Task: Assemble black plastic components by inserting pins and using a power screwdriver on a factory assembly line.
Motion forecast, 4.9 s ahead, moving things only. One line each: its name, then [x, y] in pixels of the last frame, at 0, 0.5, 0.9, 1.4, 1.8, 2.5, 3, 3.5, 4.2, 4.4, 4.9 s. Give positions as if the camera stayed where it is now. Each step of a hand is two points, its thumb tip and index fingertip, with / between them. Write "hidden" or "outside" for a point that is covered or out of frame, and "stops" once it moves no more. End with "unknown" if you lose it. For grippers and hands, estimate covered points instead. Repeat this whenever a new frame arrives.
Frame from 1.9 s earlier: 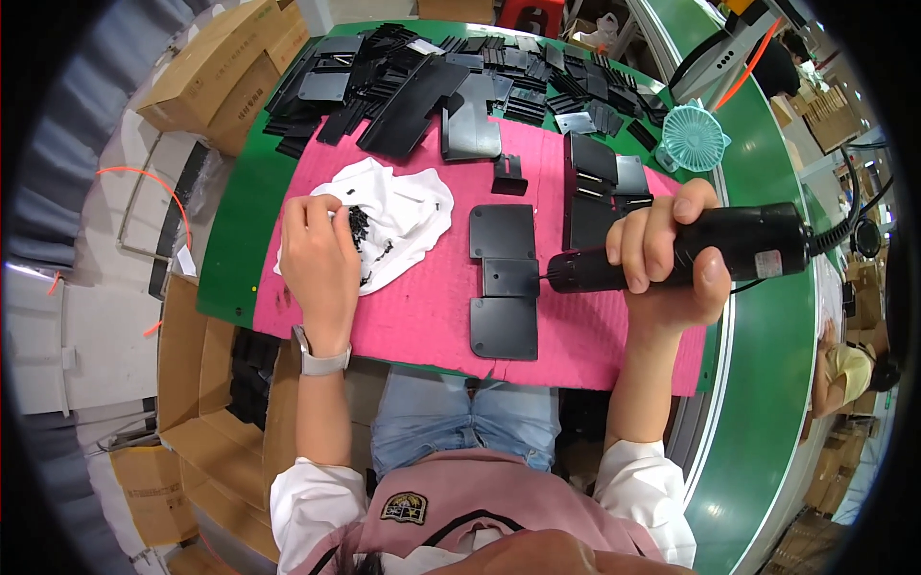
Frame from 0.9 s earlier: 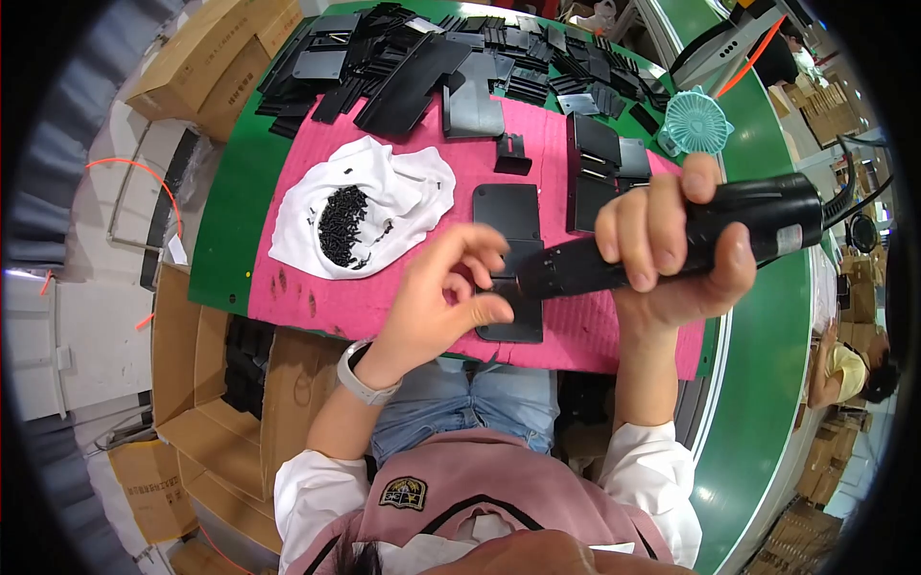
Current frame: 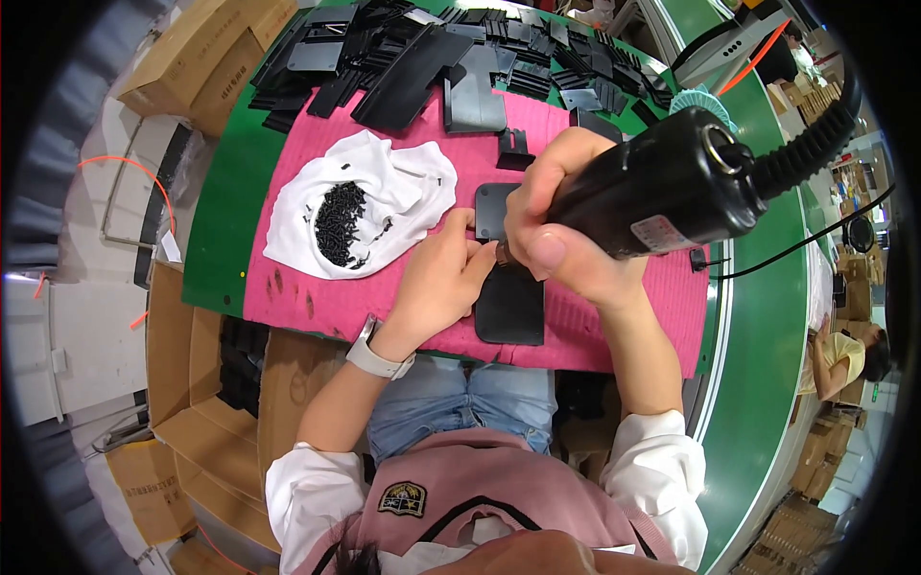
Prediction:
black power screwdriver: [633, 198] [644, 212] [699, 286] [719, 297] stops
black hinged plastic base: [508, 264] [512, 264] [509, 267] [509, 358] [513, 327] hidden hidden hidden hidden hidden hidden
black hinged plastic base: [410, 79] [410, 79] [410, 79] [410, 79] [410, 79] [410, 79] [410, 79] [424, 45] [562, 258] [555, 239] [438, 140]
silver metal pin: hidden hidden hidden hidden hidden hidden hidden hidden [546, 252] [538, 250] [520, 244]
silver metal pin: hidden hidden hidden hidden hidden hidden hidden hidden [564, 258] [548, 247] [511, 223]
left hand: [493, 251]/[478, 235] [495, 249]/[478, 227] [499, 303]/[477, 248] [498, 369]/[521, 368] [476, 316]/[468, 319] [183, 369]/[198, 365] [301, 76]/[302, 64] [426, 52]/[406, 27] [546, 256]/[545, 162] [532, 217]/[528, 194] [407, 112]/[475, 125]
right hand: [521, 235]/[547, 193] [553, 238]/[563, 188] [684, 280]/[723, 241] [525, 371]/[521, 319] [540, 379]/[555, 336] [626, 515]/[635, 534] [666, 495]/[678, 512] [583, 346]/[585, 340] [604, 263]/[599, 222] [644, 228]/[649, 183] [699, 199]/[698, 187]

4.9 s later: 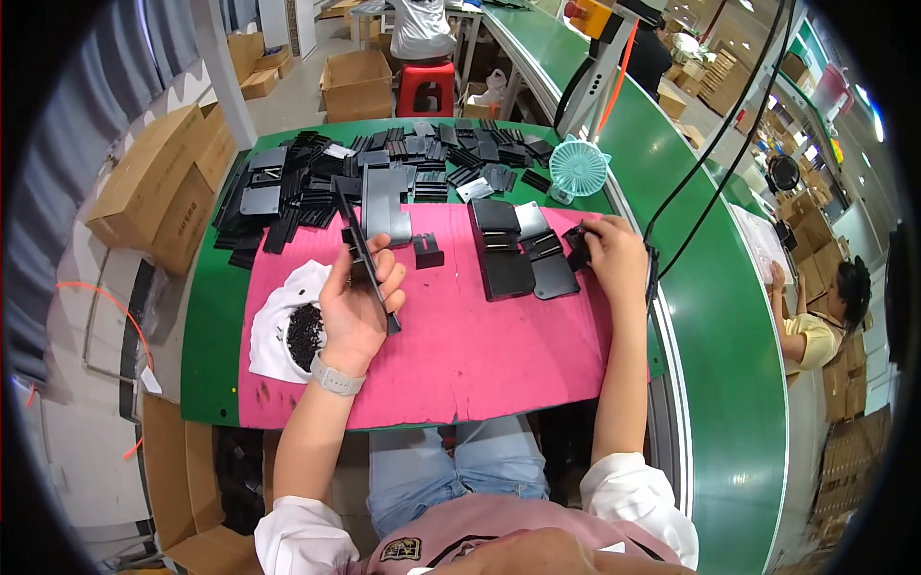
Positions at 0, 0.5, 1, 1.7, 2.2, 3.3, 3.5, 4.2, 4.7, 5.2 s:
black hinged plastic base: [364, 259] [431, 280] [436, 282] [471, 293] [431, 307] [443, 321] [445, 322] [436, 328] [442, 330] [444, 330]
small black slotted bracket: [578, 241] [462, 272] [449, 275] [485, 295] [432, 303] hidden hidden [435, 328] hidden hidden
silver metal pin: [442, 322] [431, 322] [447, 334] [485, 327] [446, 299] [439, 337] [442, 341] [438, 338] [439, 341] [444, 343]
silver metal pin: [431, 308] [403, 300] [419, 310] [502, 319] [463, 299] hidden hidden [446, 330] stops
left hand: [337, 242]/[388, 241] [429, 289]/[419, 260] [446, 302]/[425, 268] [361, 300]/[434, 267] [408, 272]/[467, 278] [444, 295]/[470, 292] [448, 297]/[469, 292] [413, 300]/[441, 293] [422, 304]/[448, 295] [438, 304]/[457, 299]
right hand: [592, 233]/[589, 223] [484, 255]/[495, 255] [471, 264]/[488, 263] [496, 286]/[484, 269] [503, 283]/[508, 256] [459, 347]/[474, 341] [464, 346]/[462, 337] [472, 332]/[468, 322] stops

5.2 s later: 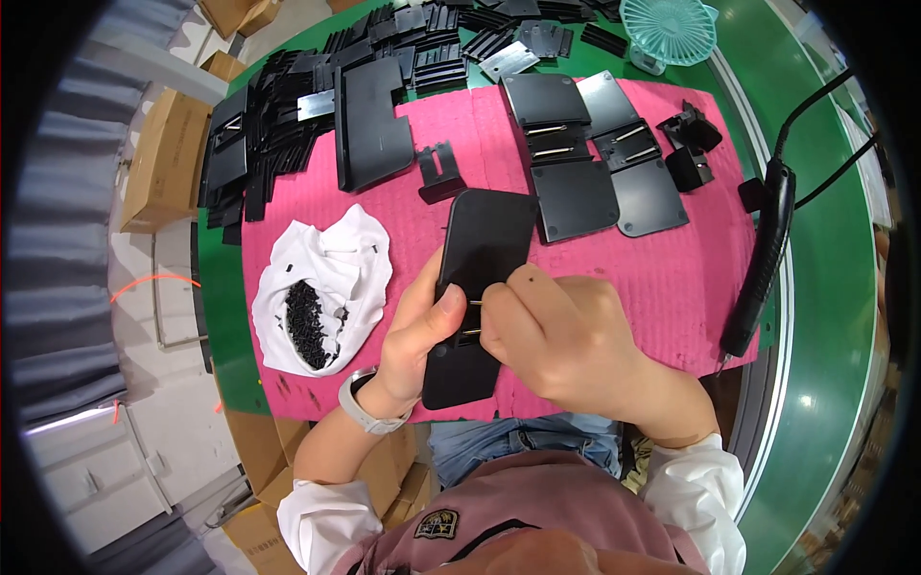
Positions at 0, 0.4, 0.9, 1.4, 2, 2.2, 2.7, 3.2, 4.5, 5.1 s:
black power screwdriver: [764, 259] [764, 259] [764, 259] [764, 259] [764, 259] [764, 259] [764, 259] [764, 259] [749, 244] [779, 389]
black hinged plastic base: [475, 302] [459, 291] [483, 296] [461, 262] [455, 269] [464, 275] [472, 287] [487, 291] [459, 334] [459, 334]
small black cover plate: hidden hidden [503, 53] [529, 28] [464, 264] [475, 267] [482, 275] [495, 284] [465, 328] [465, 328]
silver metal pin: [471, 332] [456, 305] [486, 311] [474, 275] hidden hidden hidden hidden hidden hidden
silver metal pin: [475, 303] [483, 293] [492, 281] [471, 248] hidden hidden hidden hidden hidden hidden
left hand: [450, 283]/[495, 245] [426, 262]/[474, 248] [449, 261]/[495, 244] [427, 233]/[461, 223] [423, 239]/[459, 228] [434, 242]/[470, 232] [457, 253]/[480, 228] [481, 264]/[489, 224] [300, 285]/[297, 282] [487, 321]/[498, 311]
right hand: [517, 314]/[509, 302] [509, 312]/[490, 286] [539, 65]/[503, 43] [539, 55]/[539, 12] [495, 288]/[480, 266] [496, 303]/[497, 275] [500, 304]/[502, 280] [500, 320]/[500, 291] [737, 212]/[768, 189] unknown

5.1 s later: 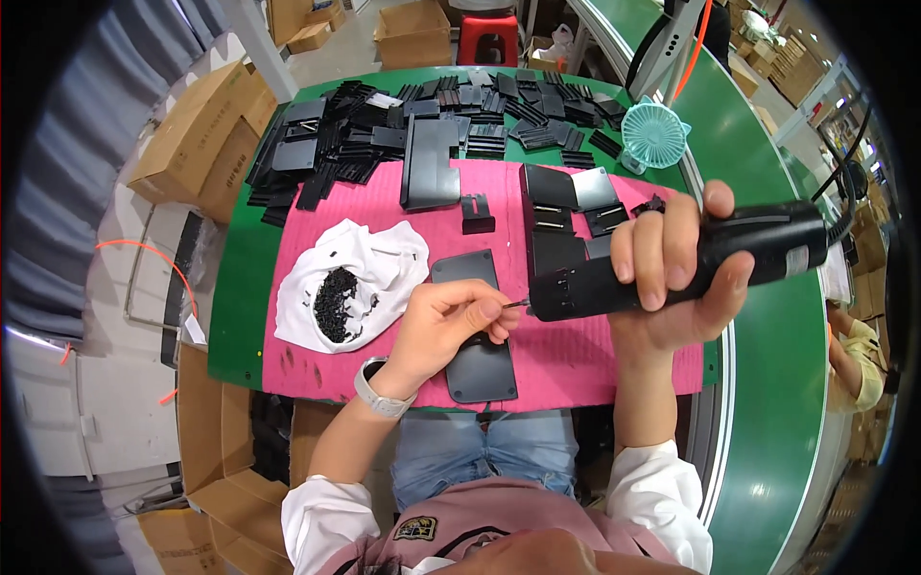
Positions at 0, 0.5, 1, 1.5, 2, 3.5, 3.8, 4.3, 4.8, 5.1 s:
black power screwdriver: [684, 262] [657, 282] [642, 259] [610, 266] [600, 263] [629, 283] [606, 259] [549, 270] [509, 268] [509, 296]
black hinged plastic base: [473, 328] [473, 328] [473, 328] [477, 326] [474, 325] [470, 325] [470, 325] [477, 328] [473, 332] [470, 360]
small black screw: hidden hidden hidden hidden hidden [474, 336] [445, 334] hidden hidden hidden
left hand: [504, 308]/[510, 306] [497, 320]/[498, 303] [449, 297]/[421, 269] [472, 317]/[442, 281] [469, 315]/[442, 282] [473, 339]/[470, 332] [463, 331]/[453, 308] [462, 311]/[449, 290] [463, 314]/[452, 292] [453, 311]/[448, 288]
right hand: [761, 267]/[721, 180] [727, 270]/[690, 200] [592, 289]/[590, 213] [497, 307]/[527, 249] [489, 305]/[522, 263] [703, 285]/[661, 212] [659, 244]/[614, 185] [456, 317]/[480, 255] [417, 331]/[439, 275] [428, 347]/[436, 294]

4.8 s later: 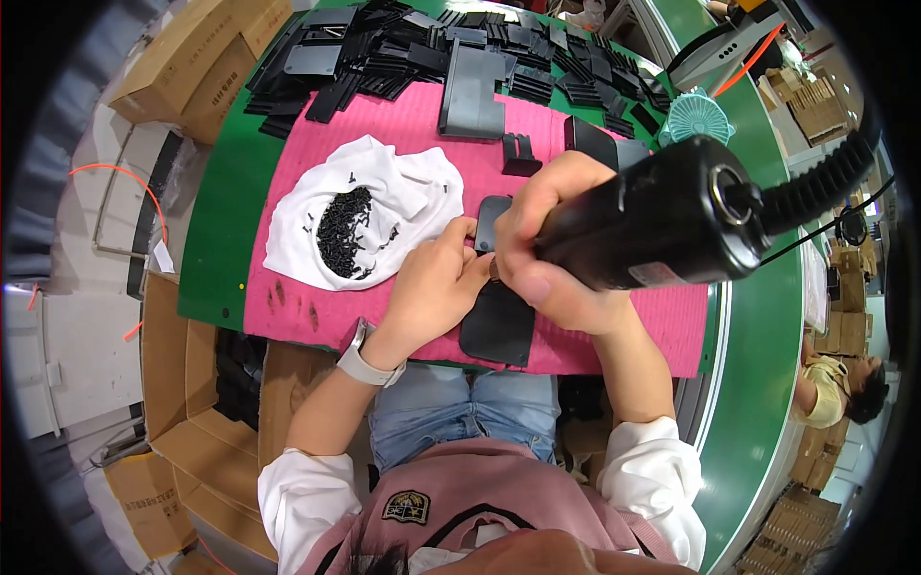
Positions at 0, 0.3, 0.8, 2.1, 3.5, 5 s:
black power screwdriver: [626, 227] [605, 256] [662, 227] [684, 242] stops
black hinged plastic base: [499, 282] [495, 313] [509, 283] [200, 385] hidden hidden
black hinged plastic base: [472, 91] [472, 91] [472, 91] [472, 91] [491, 176] [454, 177]
small black slotted bracket: [520, 155] [520, 155] [520, 155] [520, 155] hidden [503, 186]
left hand: [491, 261]/[480, 235] [484, 256]/[479, 230] [484, 314]/[466, 254] [178, 386]/[187, 379] [506, 140]/[497, 127] [474, 172]/[458, 130]
right hand: [502, 279]/[531, 215] [498, 299]/[521, 238] [644, 239]/[683, 200] [432, 397]/[416, 378] [595, 131]/[599, 76] [501, 185]/[513, 151]

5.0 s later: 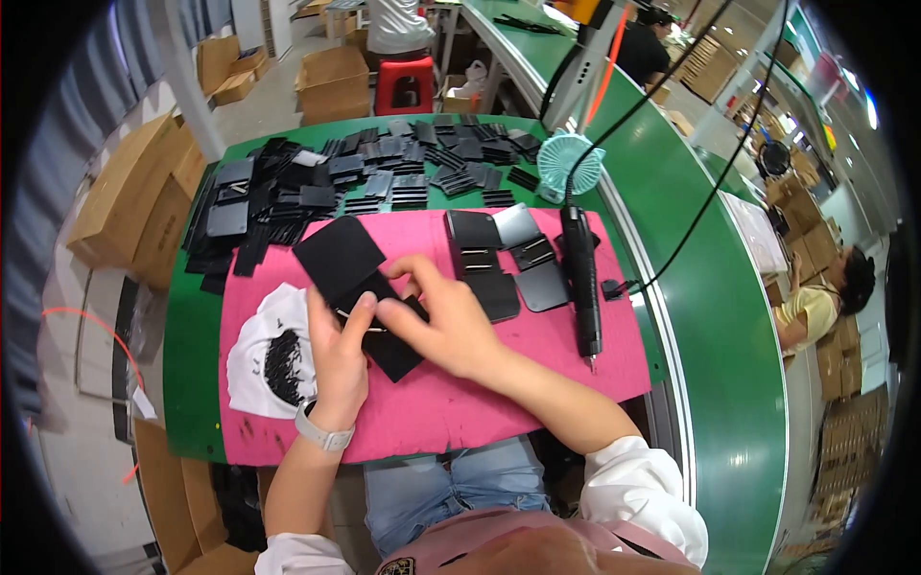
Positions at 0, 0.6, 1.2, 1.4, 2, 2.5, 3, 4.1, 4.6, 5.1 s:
black hinged plastic base: [366, 298] [417, 372] [378, 307] [386, 316] [401, 323] [383, 317] [386, 322] [400, 329] [393, 328] [402, 327]
small black slotted bracket: [396, 299] [388, 304] [381, 310] [386, 316] [384, 317] [382, 317] [384, 324] hidden hidden hidden
silver metal pin: [374, 329] [436, 390] [394, 303] [398, 318] [400, 342] [390, 331] [394, 338] [399, 348] stops
silver metal pin: [344, 313] [448, 382] [396, 289] [405, 295] [402, 297] [400, 299] [394, 312] [400, 325] [396, 318] hidden
left hand: [366, 297]/[347, 263] [396, 321]/[459, 355] [345, 288]/[399, 266] [348, 294]/[402, 285] [378, 301]/[419, 289] [341, 294]/[394, 292] [342, 300]/[393, 294] [369, 306]/[410, 297] [355, 302]/[402, 297] [374, 303]/[406, 293]
right hand: [390, 301]/[395, 267] [424, 355]/[414, 321] [409, 314]/[415, 304] [415, 323]/[420, 318] [424, 338]/[425, 335] [414, 314]/[419, 300] [420, 322]/[421, 315] [420, 333]/[423, 325] [409, 323]/[415, 319] [412, 319]/[431, 317]

